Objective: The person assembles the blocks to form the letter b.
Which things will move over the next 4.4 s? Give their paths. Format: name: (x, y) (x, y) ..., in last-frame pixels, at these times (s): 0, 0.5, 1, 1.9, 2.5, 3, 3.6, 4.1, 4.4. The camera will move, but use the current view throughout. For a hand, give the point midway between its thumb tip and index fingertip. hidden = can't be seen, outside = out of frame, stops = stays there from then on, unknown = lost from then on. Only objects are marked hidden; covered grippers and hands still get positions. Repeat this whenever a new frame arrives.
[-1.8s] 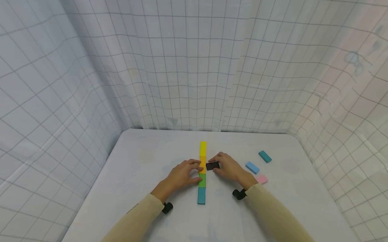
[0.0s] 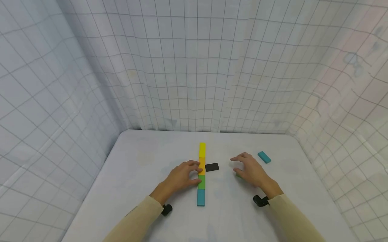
green block: hidden (243, 174) (243, 175) (243, 174) (241, 173) (236, 171) (231, 169) (228, 168) (227, 168)
right hand: (226, 165) (231, 170) (234, 175) (235, 174) (232, 173) (228, 171) (222, 169) (219, 168) (218, 168)

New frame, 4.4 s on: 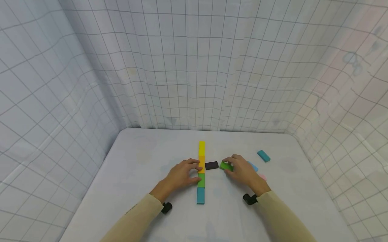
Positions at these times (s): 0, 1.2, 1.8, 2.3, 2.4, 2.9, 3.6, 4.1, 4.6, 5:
right hand: (218, 166) (217, 167) (217, 167) (217, 167) (217, 167) (217, 167) (230, 168) (245, 174) (247, 177) (248, 180)

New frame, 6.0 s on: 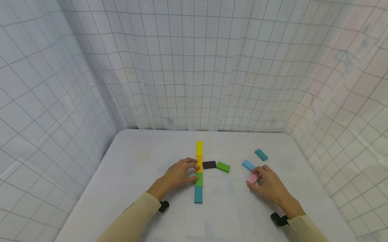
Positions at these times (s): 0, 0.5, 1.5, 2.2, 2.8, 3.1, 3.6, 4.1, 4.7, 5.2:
pink block: (253, 177) (245, 176) (234, 179) stops
right hand: (244, 179) (236, 176) (227, 180) (225, 181) (225, 181) (225, 181) (225, 181) (225, 180) (233, 170) (240, 165)

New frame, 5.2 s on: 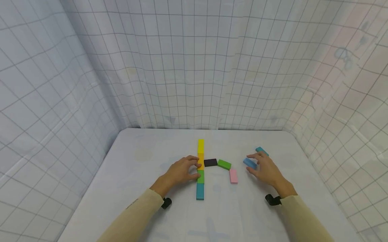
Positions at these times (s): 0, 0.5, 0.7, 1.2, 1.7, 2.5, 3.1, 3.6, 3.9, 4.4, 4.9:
light blue block: (250, 163) (249, 163) (249, 163) (249, 163) (249, 163) (244, 162) (237, 165) (232, 168) (229, 171) (223, 176) (218, 182)
right hand: (241, 163) (243, 164) (243, 164) (243, 163) (243, 163) (238, 162) (230, 165) (226, 169) (223, 172) (217, 179) (211, 183)

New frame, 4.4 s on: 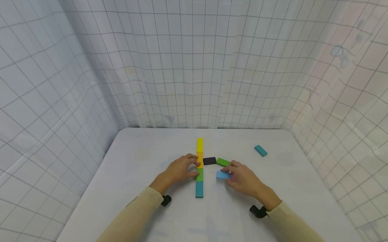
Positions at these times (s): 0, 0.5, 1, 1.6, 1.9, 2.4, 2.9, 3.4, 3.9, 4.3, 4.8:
light blue block: (224, 175) (218, 181) (213, 187) (211, 190) stops
right hand: (217, 177) (211, 182) (206, 187) (205, 190) (204, 191) (204, 191) (197, 193) (197, 193) (197, 191) (204, 182) (219, 167)

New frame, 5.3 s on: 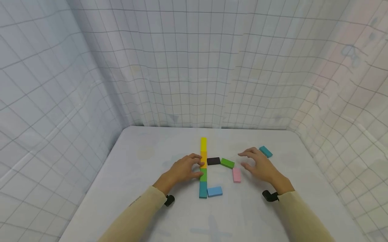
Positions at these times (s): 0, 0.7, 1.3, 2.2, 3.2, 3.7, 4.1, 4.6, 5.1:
teal block: (266, 151) (266, 151) (265, 155) (261, 158) (254, 163) (248, 168) (244, 174) (239, 179) (234, 182)
right hand: (234, 159) (251, 152) (253, 156) (253, 159) (245, 164) (239, 169) (235, 175) (231, 181) (226, 184)

